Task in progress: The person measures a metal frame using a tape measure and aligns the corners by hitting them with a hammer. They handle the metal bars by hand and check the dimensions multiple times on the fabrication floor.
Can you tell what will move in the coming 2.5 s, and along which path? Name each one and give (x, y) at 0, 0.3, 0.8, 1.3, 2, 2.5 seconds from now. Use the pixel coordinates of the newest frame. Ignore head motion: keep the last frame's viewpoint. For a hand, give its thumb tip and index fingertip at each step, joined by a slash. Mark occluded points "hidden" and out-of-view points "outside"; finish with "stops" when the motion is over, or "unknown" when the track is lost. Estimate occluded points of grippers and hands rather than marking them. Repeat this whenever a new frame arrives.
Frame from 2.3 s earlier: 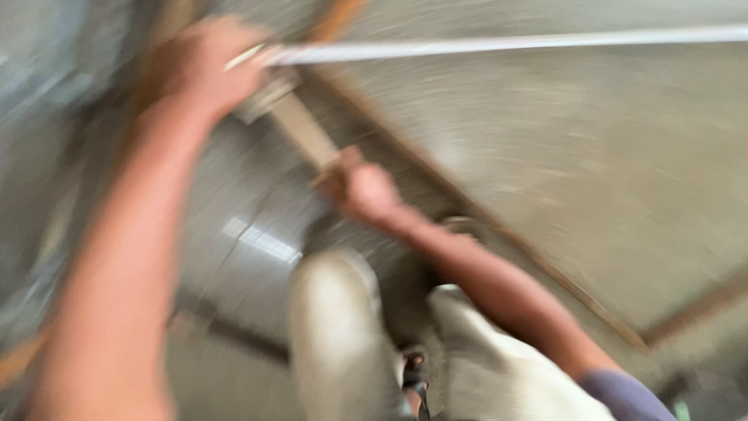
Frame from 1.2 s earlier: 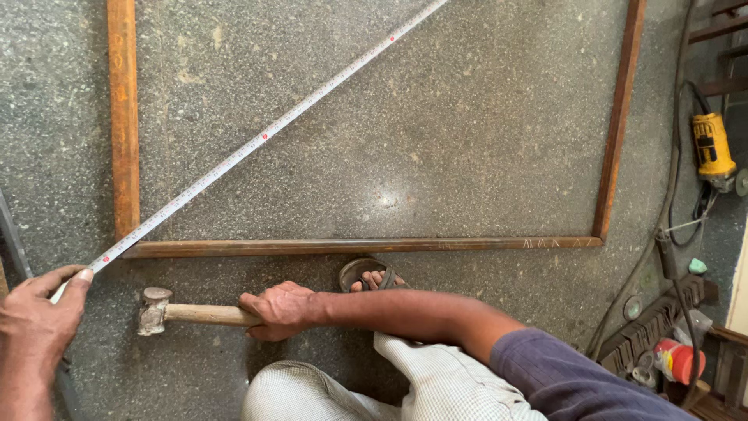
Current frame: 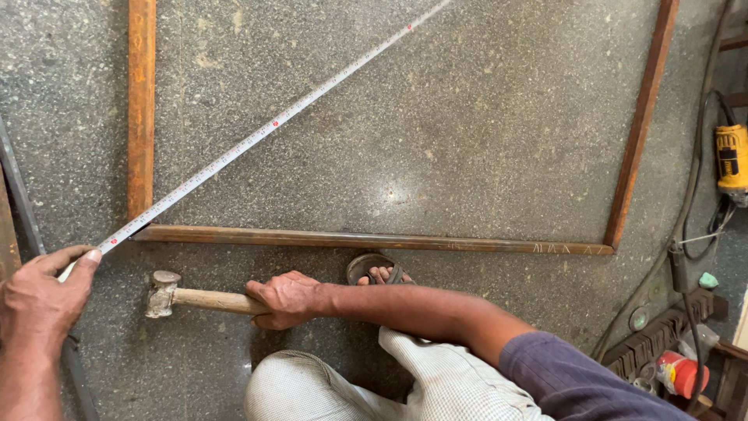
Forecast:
tape measure: (70, 270) (71, 271) (70, 269) (73, 272) (82, 259) (98, 258)
left hand: (95, 259)/(87, 257) (95, 259)/(84, 255) (96, 259)/(85, 257) (96, 259)/(87, 256) (91, 260)/(88, 251) (106, 249)/(102, 248)

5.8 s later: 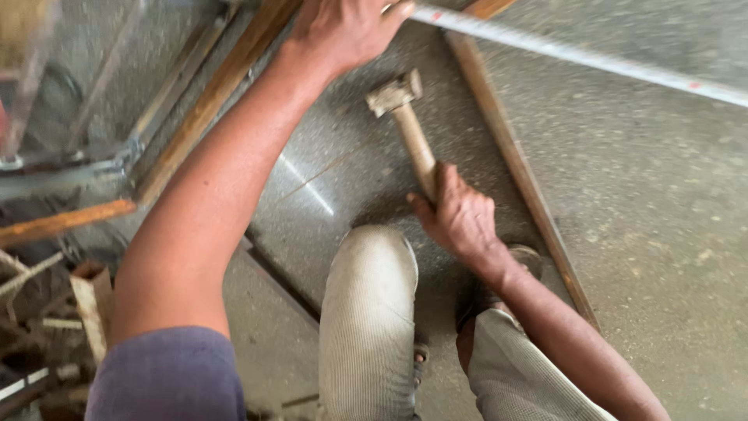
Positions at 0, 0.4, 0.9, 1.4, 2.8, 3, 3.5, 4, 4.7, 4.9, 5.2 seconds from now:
tape measure: (392, 7) (471, 203) (578, 406) outside outside outside outside outside outside outside outside
wooden-handled hammer: (413, 138) (416, 154) stops
rusty rectangular metal frame: (526, 187) (526, 187) (549, 239) (549, 221) (532, 226) (529, 226) (519, 232) (515, 230) (511, 231) (509, 227) (508, 225)
left hand: (410, 5)/(398, 2) (494, 224)/(504, 189) (584, 323)/(606, 297) (593, 318)/(584, 305) (594, 358)/(596, 345) (596, 358)/(598, 345) (598, 360)/(598, 351) (592, 357)/(593, 344) (589, 355)/(592, 343) (585, 350)/(587, 336) (583, 347)/(584, 332)
right hand: (421, 192)/(443, 180) (532, 202)/(508, 192) (611, 409)/(607, 396) outside outside outside outside outside outside outside outside

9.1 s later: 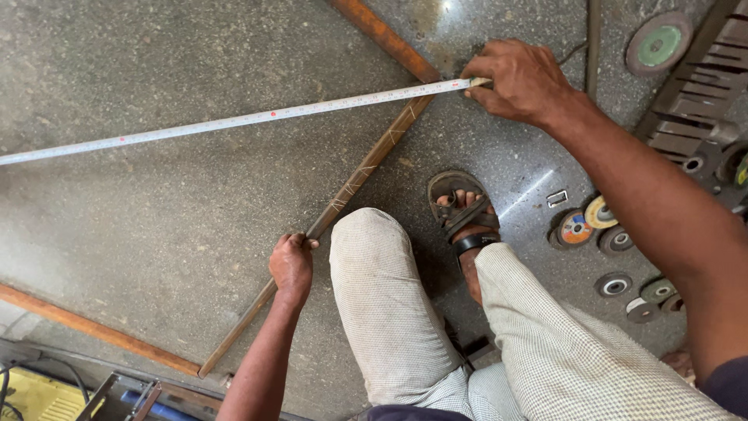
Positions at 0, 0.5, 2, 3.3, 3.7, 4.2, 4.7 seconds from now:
tape measure: (479, 82) (405, 168) (548, 156) stops
rusty rectangular metal frame: (313, 234) (324, 226) (334, 207) (318, 202) (318, 195) stops
welding electrode holder: hidden hidden hidden (616, 140) (579, 238) (479, 165) (506, 103)
right hand: (470, 97)/(470, 81) (400, 176)/(395, 160) (531, 100)/(546, 82) (664, 159)/(662, 133) (609, 244)/(593, 227) (455, 203)/(487, 165) (481, 135)/(520, 113)

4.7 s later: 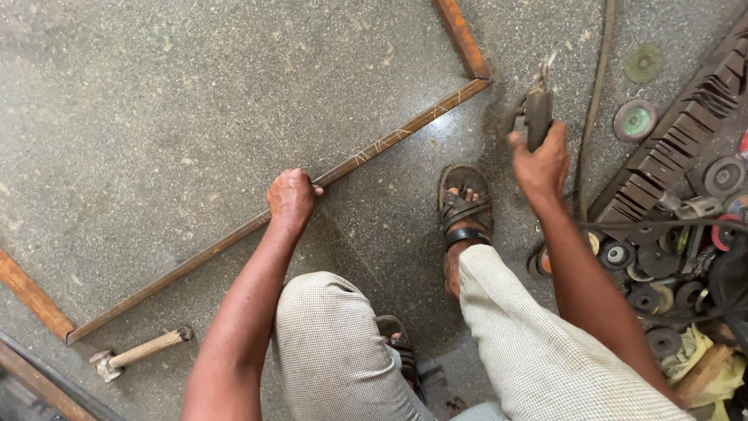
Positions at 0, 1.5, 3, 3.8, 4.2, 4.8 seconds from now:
wooden-handled hammer: (140, 352) (140, 352) (140, 352) (132, 352) (113, 361) (113, 360)
rusty rectangular metal frame: (298, 194) (308, 194) (271, 182) stops
left hand: (320, 186)/(307, 189) (319, 202)/(306, 188) (259, 348)/(226, 402) (255, 351)/(228, 401) (252, 354)/(228, 398) (260, 351)/(234, 397)
right hand: (510, 136)/(544, 128) (537, 126)/(573, 108) (184, 259)/(167, 236) (165, 346)/(152, 328) (140, 361)/(127, 343) (137, 361)/(129, 345)

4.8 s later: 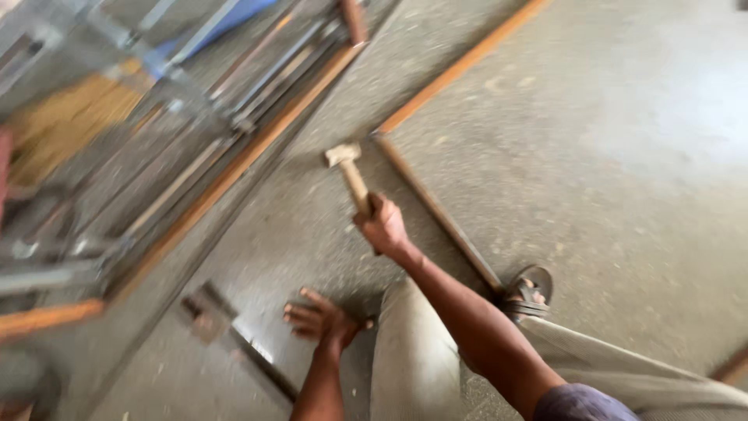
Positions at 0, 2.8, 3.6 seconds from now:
wooden-handled hammer: (355, 187) (516, 226) (516, 226)
left hand: (369, 319)/(298, 293) (313, 306)/(283, 310) (314, 291)/(306, 293)
right hand: (360, 214)/(368, 196) (488, 234)/(495, 238) (488, 233)/(493, 237)

